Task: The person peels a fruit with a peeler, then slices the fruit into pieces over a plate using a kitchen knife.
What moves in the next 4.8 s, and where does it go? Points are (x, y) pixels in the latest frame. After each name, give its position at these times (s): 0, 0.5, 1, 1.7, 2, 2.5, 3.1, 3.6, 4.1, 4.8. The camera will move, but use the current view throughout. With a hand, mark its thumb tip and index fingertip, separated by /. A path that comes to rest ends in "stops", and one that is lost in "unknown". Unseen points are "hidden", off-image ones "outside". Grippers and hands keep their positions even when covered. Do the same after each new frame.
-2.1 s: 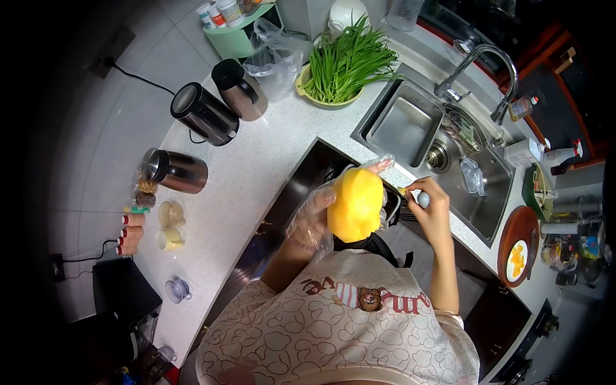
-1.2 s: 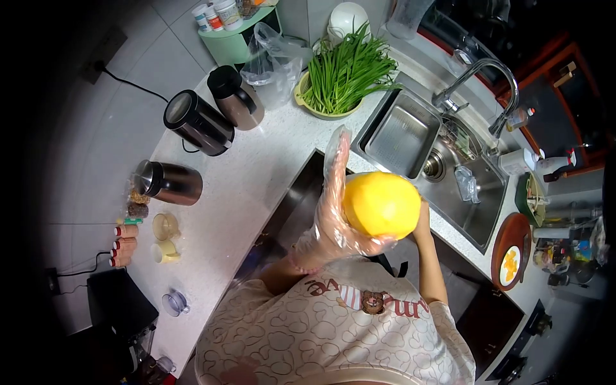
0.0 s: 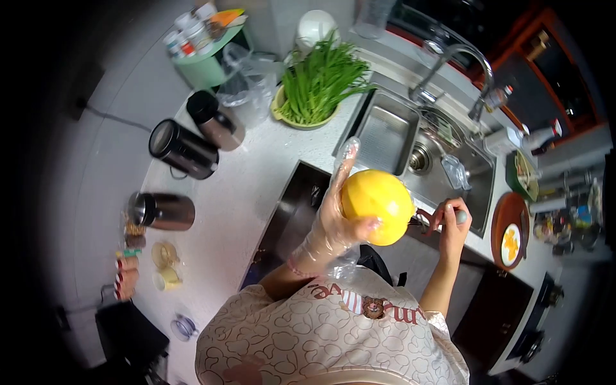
peeled yellow mango: (377, 206) (473, 251) (511, 274) (541, 250) (540, 269) (545, 286) (539, 271) (539, 257) (544, 251) (541, 260)
pink peeler with grey handle: (443, 218) (485, 296) (512, 302) (522, 223) stops
cleaver with dark handle: (524, 232) (524, 232) (524, 232) (524, 232) (523, 225) (519, 227) (557, 233) (545, 245) (540, 253) (545, 252)
left hand: (379, 221)/(353, 156) (479, 256)/(474, 222) (517, 273)/(513, 256) (546, 252)/(539, 233) (544, 269)/(539, 255) (546, 287)/(544, 278) (536, 274)/(538, 265) (537, 254)/(538, 246) (542, 243)/(544, 236) (541, 251)/(543, 246)
right hand: (450, 205)/(444, 212) (501, 295)/(489, 294) (510, 310)/(510, 306) (520, 227)/(526, 223) (526, 232)/(530, 228) (520, 249)/(523, 246) (556, 259)/(553, 256) (558, 265)/(558, 265) (555, 266)/(556, 262) (559, 273)/(559, 270)

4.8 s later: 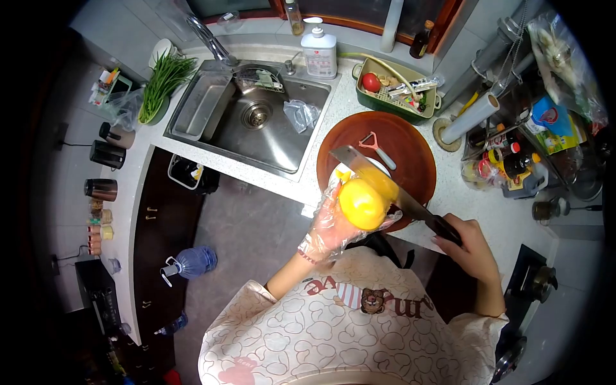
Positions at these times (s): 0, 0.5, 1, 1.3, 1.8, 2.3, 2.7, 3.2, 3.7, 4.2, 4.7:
peeled yellow mango: (363, 204) (353, 207) (356, 203) (358, 205) (362, 198) (363, 193) (357, 194) (358, 197) (364, 196) (366, 201) (371, 216)
cleaver with dark handle: (388, 189) (404, 180) (392, 180) (399, 147) (386, 134) (399, 131) (406, 139) (395, 154) (386, 182) (402, 175) (400, 188)
left hand: (339, 180)/(369, 174) (336, 179)/(361, 178) (346, 184)/(372, 192) (346, 185)/(370, 189) (342, 172)/(378, 182) (340, 167)/(381, 182) (337, 162)/(375, 174) (344, 174)/(367, 176) (359, 196)/(368, 177) (372, 212)/(373, 183) (376, 234)/(374, 198)
right hand: (434, 243)/(440, 236) (431, 237)/(429, 238) (407, 235)/(414, 233) (392, 211)/(406, 197) (387, 206)/(401, 187) (394, 202)/(409, 188) (400, 205)/(414, 196) (395, 216)/(405, 206) (411, 232)/(419, 229) (435, 236)/(439, 235) (450, 242)/(453, 239)

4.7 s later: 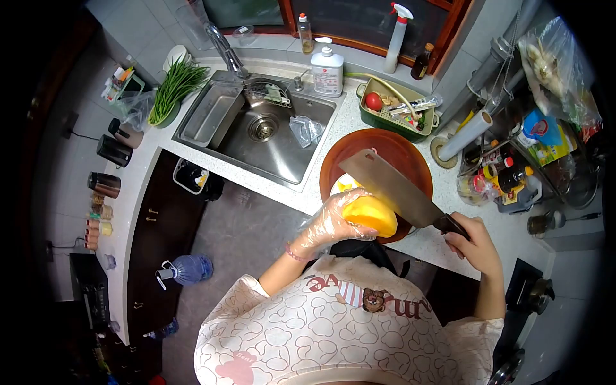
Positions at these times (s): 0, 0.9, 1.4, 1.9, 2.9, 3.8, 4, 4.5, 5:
peeled yellow mango: (371, 217) (367, 223) (368, 221) (366, 218) (361, 189) (368, 189) (368, 189) (365, 191) (356, 186)
cleaver with dark handle: (398, 193) (383, 224) (382, 223) (378, 221) (398, 173) (369, 185) (369, 185) (365, 187) (376, 161)
left hand: (375, 233)/(374, 201) (374, 239)/(377, 204) (375, 237)/(375, 203) (366, 235)/(372, 199) (376, 196)/(360, 169) (373, 191)/(358, 170) (369, 194)/(354, 173) (366, 194)/(352, 173) (372, 195)/(360, 170)
right hand: (444, 238)/(447, 237) (439, 257)/(451, 243) (438, 253)/(449, 241) (433, 248)/(444, 237) (419, 256)/(423, 246) (394, 256)/(404, 242) (392, 256)/(403, 243) (388, 255)/(400, 246) (407, 216)/(411, 226)

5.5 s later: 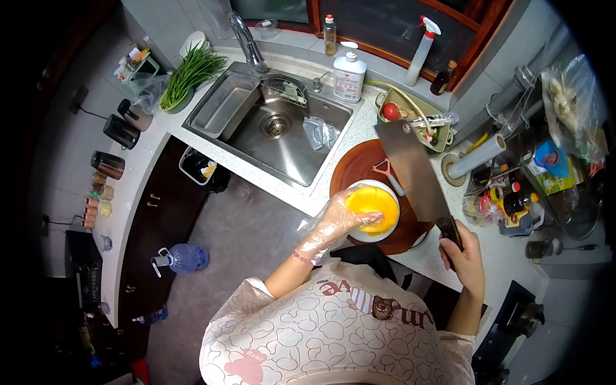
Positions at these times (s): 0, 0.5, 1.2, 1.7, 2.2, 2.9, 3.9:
peeled yellow mango: (372, 209) (372, 224) (365, 223) (365, 222) (361, 208) (358, 210) (371, 225)
cleaver with dark handle: (417, 178) (395, 203) (384, 220) (372, 230) (410, 247) (401, 216) (413, 208)
left hand: (380, 218)/(377, 198) (382, 231)/(382, 214) (371, 229)/(373, 215) (367, 235)/(370, 208) (367, 220)/(363, 191) (358, 221)/(364, 204) (372, 228)/(378, 208)
right hand: (442, 241)/(438, 236) (433, 249)/(438, 241) (413, 249)/(421, 244) (409, 260)/(420, 249) (428, 263)/(438, 254) (404, 250)/(401, 257) (455, 250)/(452, 255)

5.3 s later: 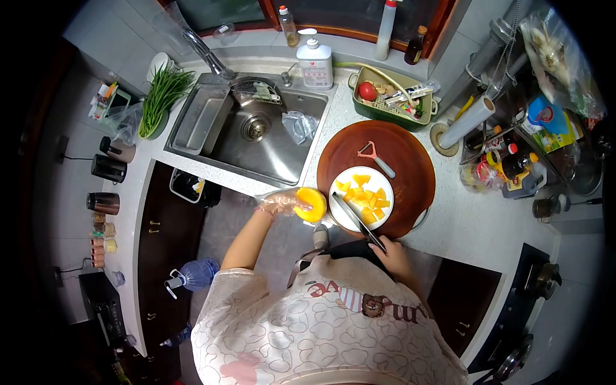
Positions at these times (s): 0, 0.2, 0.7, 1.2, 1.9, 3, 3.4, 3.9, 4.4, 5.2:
peeled yellow mango: (309, 204) (300, 206) (316, 203) (338, 205) (351, 209) (351, 212) (350, 212) (348, 210) (347, 209) (347, 205)
cleaver with dark handle: (356, 219) (351, 213) (365, 209) (375, 215) (373, 208) (363, 207) (362, 206) (360, 206) stops
left hand: (312, 210)/(320, 199) (303, 211)/(309, 199) (320, 210)/(326, 199) (340, 212)/(345, 199) (351, 220)/(353, 187) (358, 226)/(350, 193) (357, 226)/(348, 192) (356, 223)/(346, 191) (355, 220)/(344, 190) (357, 216)/(345, 188)
right hand: (372, 246)/(379, 244) (364, 239)/(369, 236) (373, 239)/(378, 240) (383, 247)/(385, 246) (380, 243)/(382, 243) (370, 240)/(375, 239) (371, 239)/(375, 239) (368, 237)/(373, 237) (363, 236)/(368, 235) (360, 234)/(367, 230)

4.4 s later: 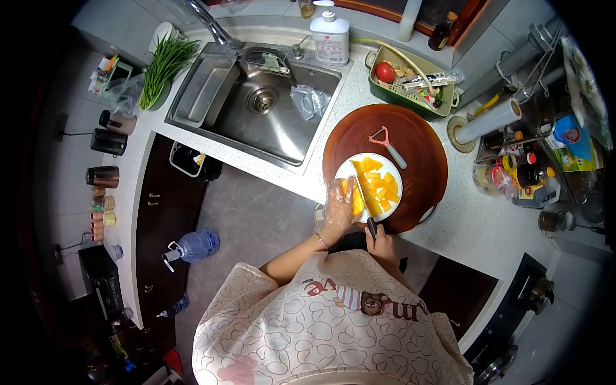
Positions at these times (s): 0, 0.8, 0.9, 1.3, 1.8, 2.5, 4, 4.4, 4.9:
right hand: (366, 230)/(371, 229) (363, 226)/(371, 223) (364, 226)/(372, 222) (370, 227)/(375, 225) (368, 226)/(373, 222) (366, 225)/(371, 220) (368, 225)/(376, 217) (370, 227)/(376, 225) (381, 224)/(384, 225)

